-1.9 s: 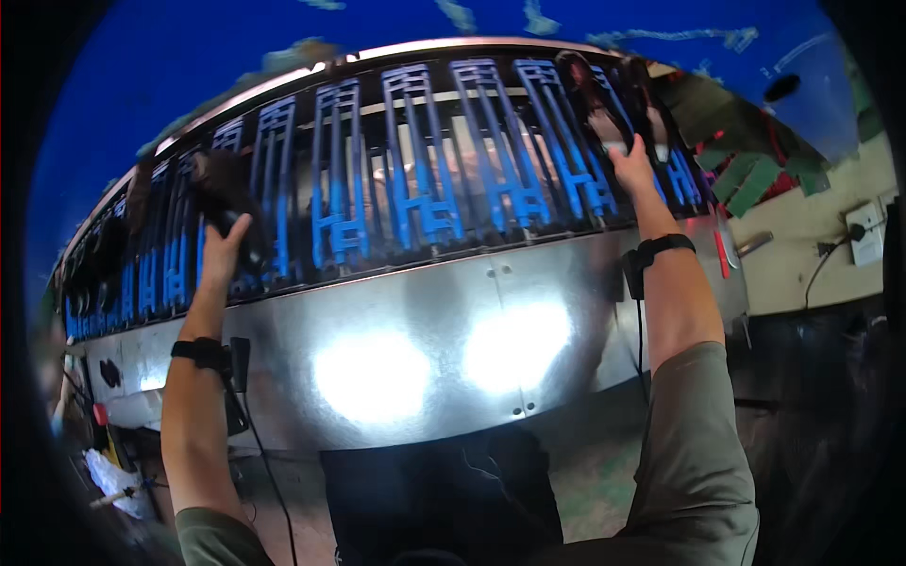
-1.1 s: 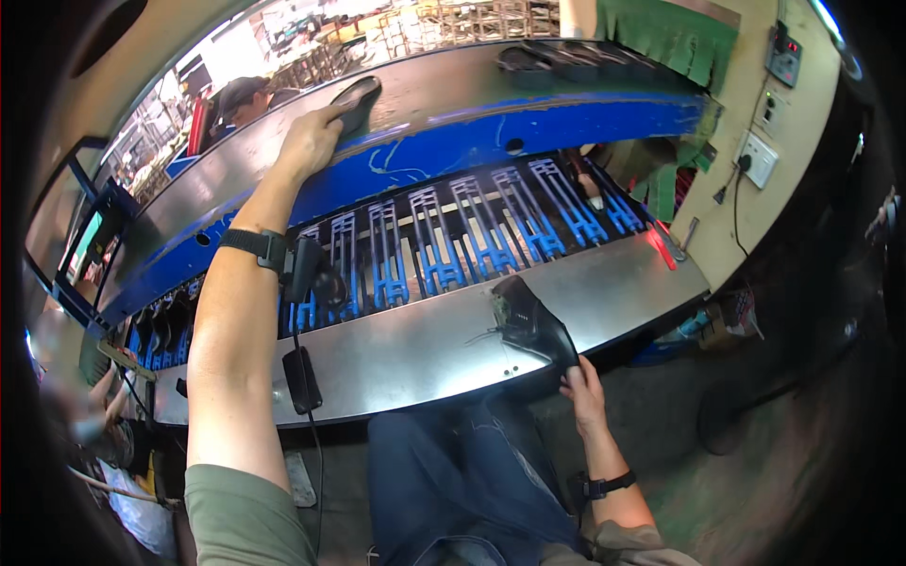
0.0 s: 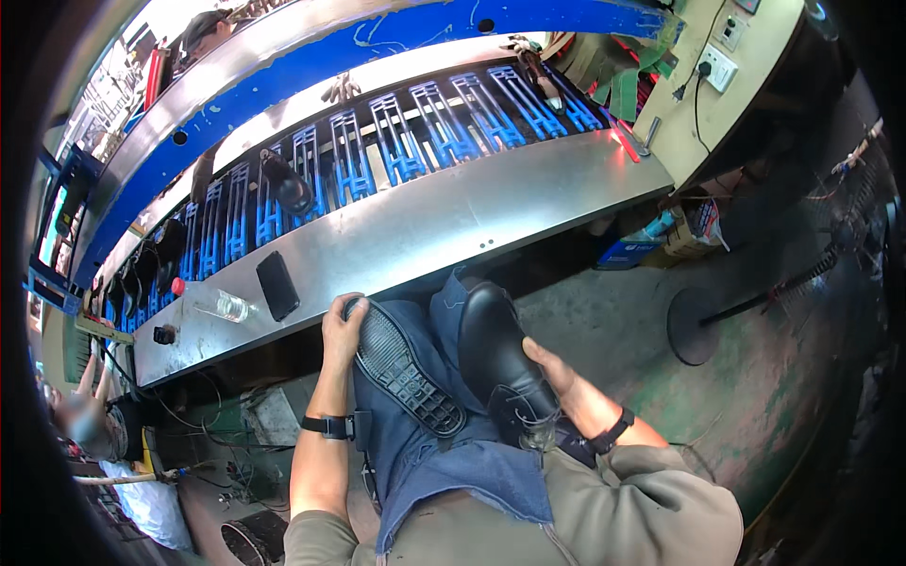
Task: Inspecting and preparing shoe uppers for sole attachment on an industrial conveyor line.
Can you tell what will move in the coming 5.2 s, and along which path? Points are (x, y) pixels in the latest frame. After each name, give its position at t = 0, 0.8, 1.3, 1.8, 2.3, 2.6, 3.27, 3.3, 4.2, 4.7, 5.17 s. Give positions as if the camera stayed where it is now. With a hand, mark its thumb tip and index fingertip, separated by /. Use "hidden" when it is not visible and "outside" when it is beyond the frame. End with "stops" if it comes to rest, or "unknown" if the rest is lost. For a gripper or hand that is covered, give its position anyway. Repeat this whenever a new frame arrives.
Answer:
black leather shoe upper on a last: (504, 365) (419, 396) (418, 380) (421, 373) (429, 373) (430, 365) (448, 355) (454, 351) (442, 355) (376, 376) (386, 383)
black rubber sole: (403, 371) (386, 366) (404, 354) (407, 355) (417, 364) (416, 345) (422, 329) (428, 325) (447, 308) (405, 319) (400, 310)
left hand: (367, 303)/(356, 294) (346, 335)/(413, 334) (365, 344)/(428, 336) (368, 345)/(430, 337) (376, 361)/(433, 342) (432, 389)/(403, 331) (455, 370)/(407, 312) (462, 371)/(415, 311) (458, 363)/(420, 297) (341, 339)/(389, 316) (381, 328)/(355, 282)
right hand: (526, 338)/(489, 344) (485, 387)/(440, 389) (486, 387)/(445, 386) (485, 382)/(447, 387) (489, 392)/(460, 400) (485, 380)/(450, 384) (502, 360)/(464, 368) (506, 357)/(467, 365) (517, 321)/(464, 335) (420, 379)/(447, 366) (391, 347)/(390, 290)

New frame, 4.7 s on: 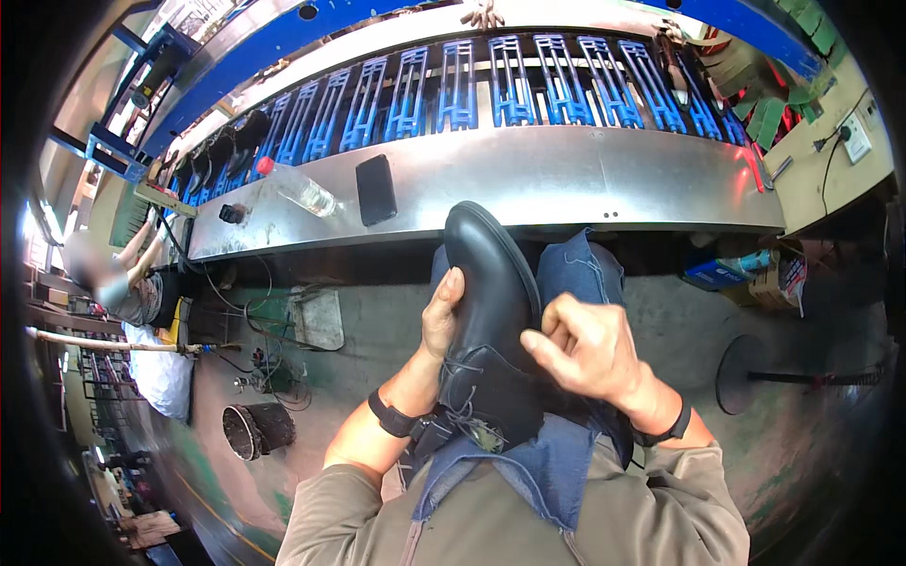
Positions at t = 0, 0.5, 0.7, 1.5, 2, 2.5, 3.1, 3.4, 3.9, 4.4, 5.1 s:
black leather shoe upper on a last: (490, 325) (514, 344) (514, 348) (501, 372) (527, 311) (543, 267) (540, 234) (543, 231) (532, 284) (581, 341) (613, 316)
black rubber sole: (521, 269) (534, 260) (517, 253) (509, 301) (525, 316) (539, 329) (539, 281) (543, 269) (545, 303) hidden hidden
left hand: (448, 269)/(502, 260) (510, 273)/(485, 214) (509, 266)/(487, 214) (485, 265)/(485, 252) (499, 250)/(527, 263) (543, 315)/(530, 277) (542, 268)/(527, 242) (543, 270)/(530, 236) (548, 327)/(499, 259) (545, 359)/(552, 247) (553, 354)/(538, 345)
right hand: (525, 340)/(559, 334) (515, 298)/(530, 234) (526, 280)/(519, 233) (502, 347)/(518, 284) (547, 379)/(520, 360) (528, 273)/(534, 231) (548, 269)/(557, 243) (551, 263)/(560, 239) (529, 244)/(522, 259) (628, 235)/(599, 227) (679, 293)/(652, 285)

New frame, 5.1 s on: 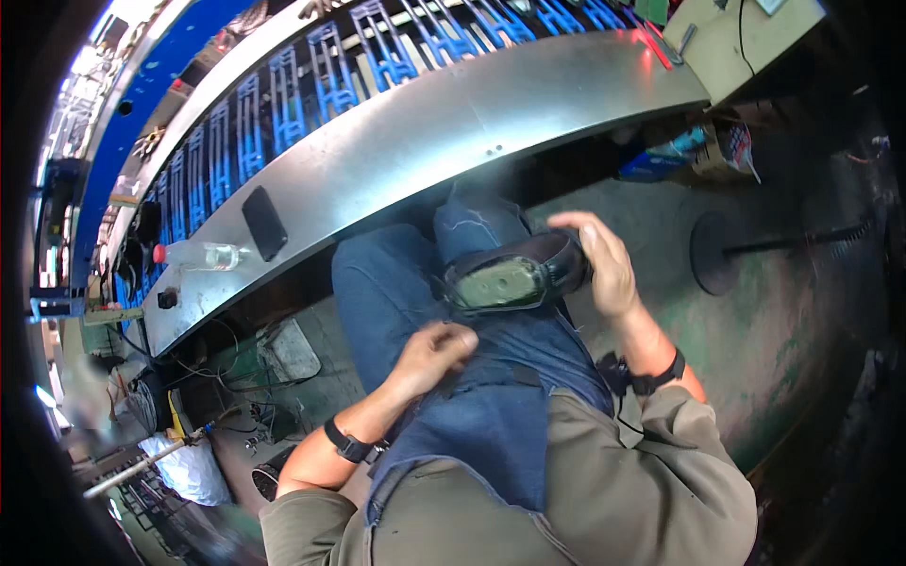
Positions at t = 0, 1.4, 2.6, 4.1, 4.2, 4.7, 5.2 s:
black leather shoe upper on a last: (512, 276) (279, 116) hidden (246, 131) stops
black leather shoe upper on a last: outside outside (507, 78) (494, 90) (480, 96) (477, 408) (508, 323)
black rubber sole: hidden hidden hidden (352, 271) (363, 305) (392, 300) (372, 337)
left hand: (468, 333)/(459, 323) (269, 93)/(271, 100) outside (454, 360)/(453, 350) (463, 359)/(459, 341) (334, 243)/(338, 240) (276, 291)/(340, 264)
right hand: (583, 226)/(551, 224) (595, 100)/(590, 101) (552, 107)/(557, 102) (542, 134)/(552, 109) (540, 110)/(547, 86) (514, 263)/(504, 230) (559, 277)/(525, 289)

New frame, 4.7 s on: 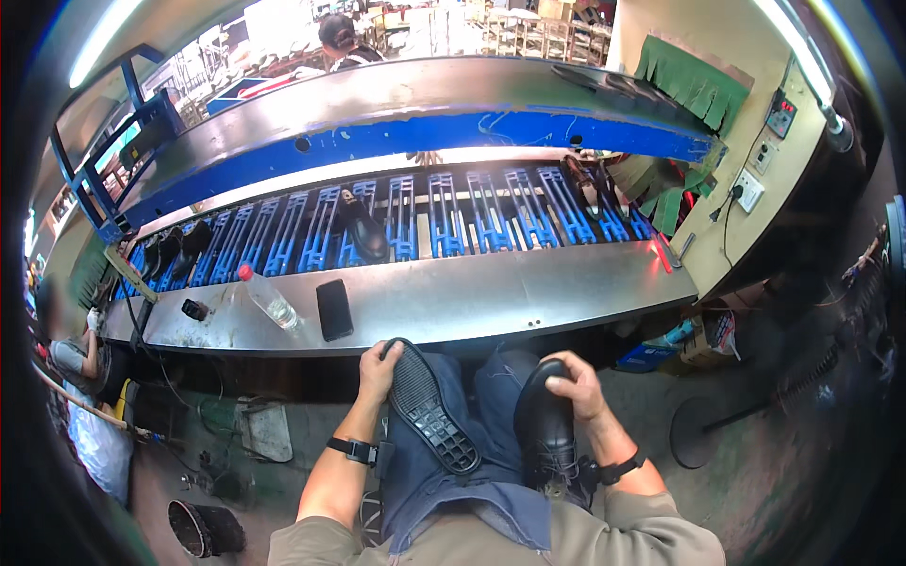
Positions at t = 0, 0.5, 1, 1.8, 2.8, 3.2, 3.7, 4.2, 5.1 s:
black leather shoe upper on a last: (546, 424) (545, 414) (506, 427) (510, 410) (508, 409) (523, 393) (534, 391) (494, 375) (476, 410)
black rubber sole: (429, 406) (433, 413) (459, 395) (475, 390) (467, 395) (488, 374) (513, 362) (481, 308) (473, 350)
left hand: (400, 347)/(399, 347) (371, 353)/(423, 356) (425, 355)/(480, 370) (455, 365)/(498, 377) (484, 414)/(475, 366) (516, 432)/(477, 363) (509, 397)/(503, 348) (505, 389)/(458, 338) (467, 357)/(440, 316)
right hand: (550, 381)/(543, 363) (567, 407)/(540, 415) (535, 431)/(490, 427) (534, 425)/(490, 426) (527, 430)/(492, 438) (545, 414)/(504, 417) (560, 384)/(509, 399) (535, 377)/(497, 381) (472, 370)/(474, 336)

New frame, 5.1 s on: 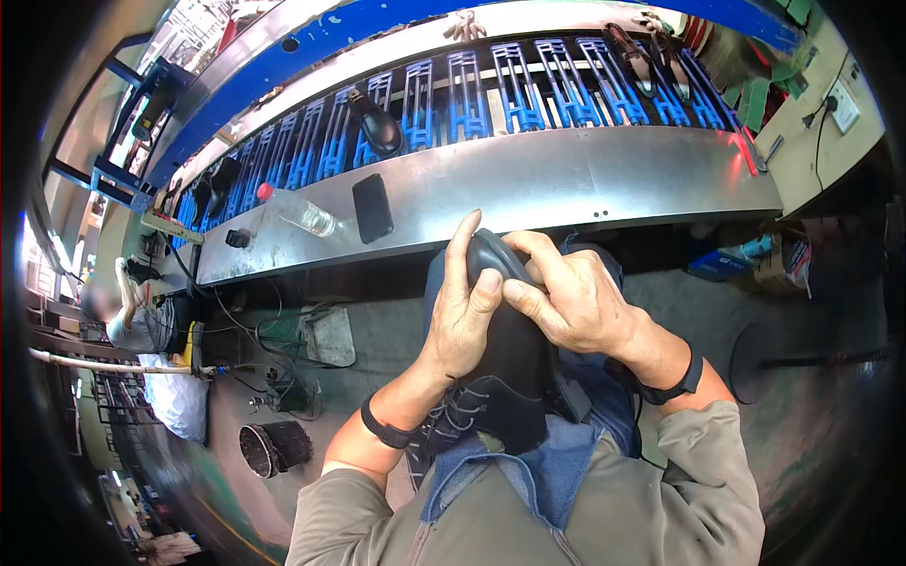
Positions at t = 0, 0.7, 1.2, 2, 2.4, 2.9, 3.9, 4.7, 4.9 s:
black leather shoe upper on a last: (503, 351) (499, 375) (517, 320) (535, 267) (537, 199) (544, 195) (533, 332) (517, 310) (518, 301)
black rubber sole: (510, 262) (486, 287) (509, 315) (538, 349) (531, 281) (537, 271) (531, 364) hidden hidden
left hand: (497, 275)/(469, 214) (475, 281)/(467, 243) (486, 256)/(508, 261) (531, 346)/(533, 309) (534, 276)/(520, 251) (539, 260)/(533, 232) (529, 406)/(516, 330) (523, 331)/(487, 274) (513, 288)/(489, 230)
right hand: (507, 290)/(512, 242) (496, 328)/(497, 272) (547, 386)/(509, 364) (529, 276)/(539, 233) (541, 275)/(548, 249) (547, 256)/(560, 227) (532, 342)/(529, 321) (517, 306)/(516, 242) (522, 283)/(516, 230)

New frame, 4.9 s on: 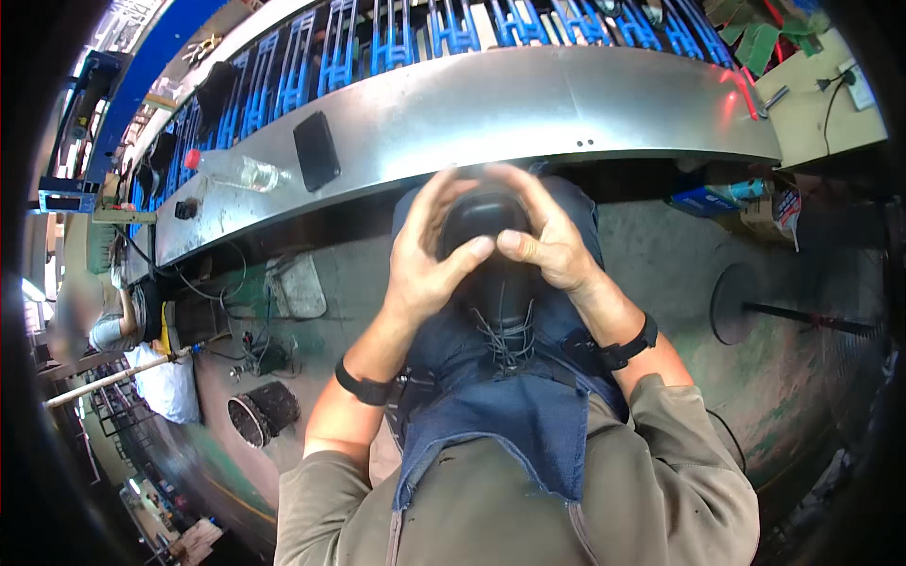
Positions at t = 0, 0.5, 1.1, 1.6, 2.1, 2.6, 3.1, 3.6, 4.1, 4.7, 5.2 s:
black leather shoe upper on a last: (495, 269) (496, 246) (447, 267) (586, 277) (579, 259) (551, 188) (335, 49) (342, 41) stops
black leather shoe upper on a last: hidden hidden hidden hidden hidden hidden outside outside (652, 58) (666, 45) (638, 50)
left hand: (487, 242)/(454, 169) (495, 208)/(471, 168) (406, 241)/(431, 218) (529, 328)/(543, 250) (535, 313)/(548, 241) (549, 196)/(523, 157) (348, 49)/(322, 45) (396, 90)/(392, 52) outside unknown
right hand: (500, 240)/(489, 167) (500, 197)/(496, 165) (498, 282)/(511, 222) (650, 229)/(617, 230) (633, 212)/(606, 224) (640, 134)/(610, 147) outside (640, 17)/(626, 17) (638, 113)/(663, 92) (632, 113)/(656, 91) (646, 77)/(660, 55)

